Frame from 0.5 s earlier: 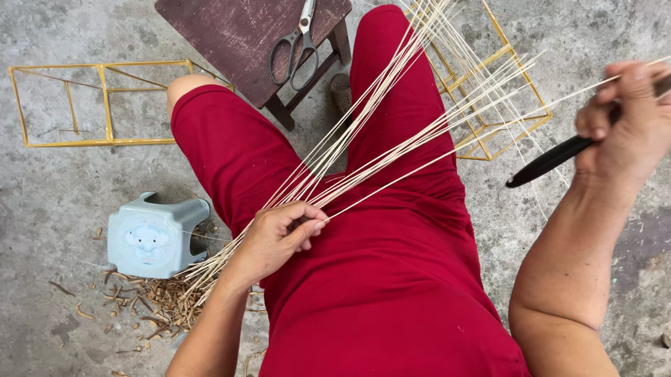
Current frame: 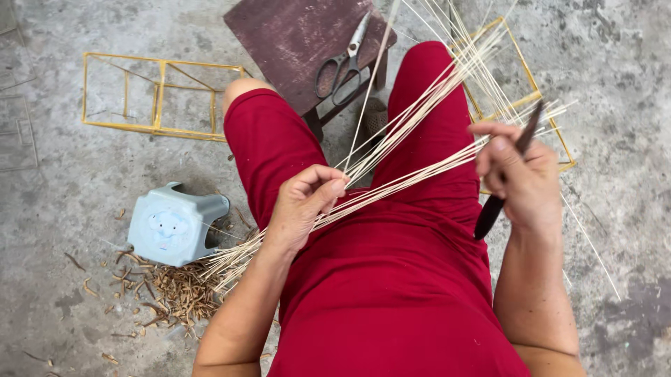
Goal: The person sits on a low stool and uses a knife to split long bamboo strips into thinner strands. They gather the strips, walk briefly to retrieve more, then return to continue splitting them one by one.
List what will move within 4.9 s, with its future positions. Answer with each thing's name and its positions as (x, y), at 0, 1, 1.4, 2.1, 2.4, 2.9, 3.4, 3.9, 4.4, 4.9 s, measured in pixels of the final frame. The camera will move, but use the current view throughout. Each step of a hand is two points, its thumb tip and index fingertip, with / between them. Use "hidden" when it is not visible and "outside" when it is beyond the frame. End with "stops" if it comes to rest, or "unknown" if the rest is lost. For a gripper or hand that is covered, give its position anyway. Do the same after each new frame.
black-handled knife: (511, 168) (448, 161) (456, 167) (457, 185) (469, 190) (459, 189) (459, 191) (461, 190) (518, 197) (608, 175)
single thin bamboo strip: hidden hidden hidden hidden hidden hidden hidden (465, 132) (544, 141) (545, 178)
bundle of thin bamboo strips: (383, 192) (387, 191) (391, 190) (398, 193) (403, 195) (401, 194) (413, 189) (416, 188) (407, 192) (407, 192)
left hand: (339, 183)/(344, 180) (223, 264)/(223, 247) (344, 199)/(329, 149) (386, 195)/(382, 190) (386, 191)/(383, 190) (381, 180)/(380, 175) (404, 193)/(402, 185) (399, 182)/(396, 180) (394, 210)/(392, 207) (373, 220)/(370, 218)
right hand: (496, 139)/(479, 130) (428, 124)/(419, 140) (428, 134)/(420, 139) (442, 182)/(432, 169) (453, 187)/(444, 179) (444, 187)/(434, 180) (444, 187)/(434, 179) (446, 187)/(438, 181) (507, 158)/(500, 167) (606, 131)/(594, 139)

